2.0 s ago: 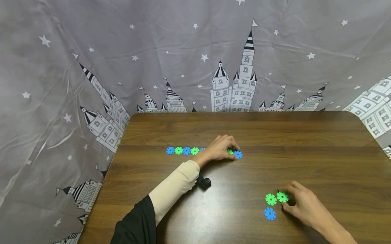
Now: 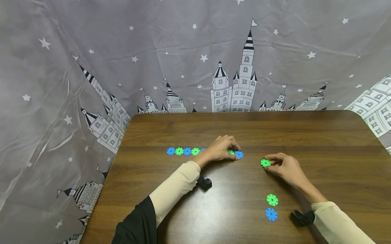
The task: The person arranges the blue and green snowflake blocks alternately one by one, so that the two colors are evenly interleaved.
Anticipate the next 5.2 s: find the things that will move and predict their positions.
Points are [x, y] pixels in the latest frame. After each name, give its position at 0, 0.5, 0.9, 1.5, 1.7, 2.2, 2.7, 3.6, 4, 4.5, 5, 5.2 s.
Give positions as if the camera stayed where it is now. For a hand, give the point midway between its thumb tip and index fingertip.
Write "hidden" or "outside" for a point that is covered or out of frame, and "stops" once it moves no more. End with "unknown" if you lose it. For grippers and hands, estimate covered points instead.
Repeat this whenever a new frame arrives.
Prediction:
green snowflake block: [266, 163] [258, 157] [254, 155] [249, 154] stops
left hand: [232, 154] [232, 154] [232, 154] [232, 154] [232, 155] [232, 154] [231, 155] [238, 155] stops
right hand: [257, 162] [250, 156] [246, 154] [241, 153] [240, 153] [240, 153] [241, 154] [274, 196] [267, 211] stops

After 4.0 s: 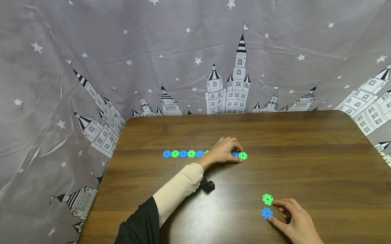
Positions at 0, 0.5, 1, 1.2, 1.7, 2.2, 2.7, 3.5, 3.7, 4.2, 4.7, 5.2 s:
blue snowflake block: [267, 213] [267, 212] [269, 212] [269, 212] [269, 213] [270, 217] [268, 222] [281, 212] [284, 205] [279, 184] [273, 166] [262, 156]
right hand: [263, 210] [262, 213] [262, 214] [261, 212] [260, 212] [259, 215] [259, 221] [273, 212] [274, 205] [270, 184] [264, 166] [254, 156]

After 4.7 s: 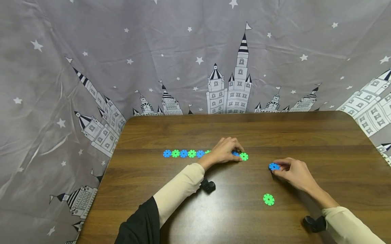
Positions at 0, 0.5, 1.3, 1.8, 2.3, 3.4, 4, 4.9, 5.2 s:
blue snowflake block: [274, 167] [263, 156] [254, 156] stops
green snowflake block: [269, 199] [269, 199] [269, 199] [269, 199] [269, 199] [270, 201] [268, 203] [280, 189] [280, 179]
left hand: [235, 156] [235, 156] [235, 156] [235, 156] [236, 155] [245, 157] stops
right hand: [265, 166] [255, 156] [246, 155] [244, 155] [250, 168] [260, 201] [260, 203] [271, 189] [272, 179]

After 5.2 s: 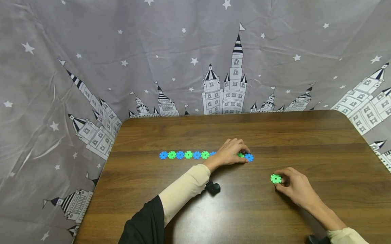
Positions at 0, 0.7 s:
green snowflake block: [276, 179] [266, 161]
right hand: [268, 179] [259, 160]

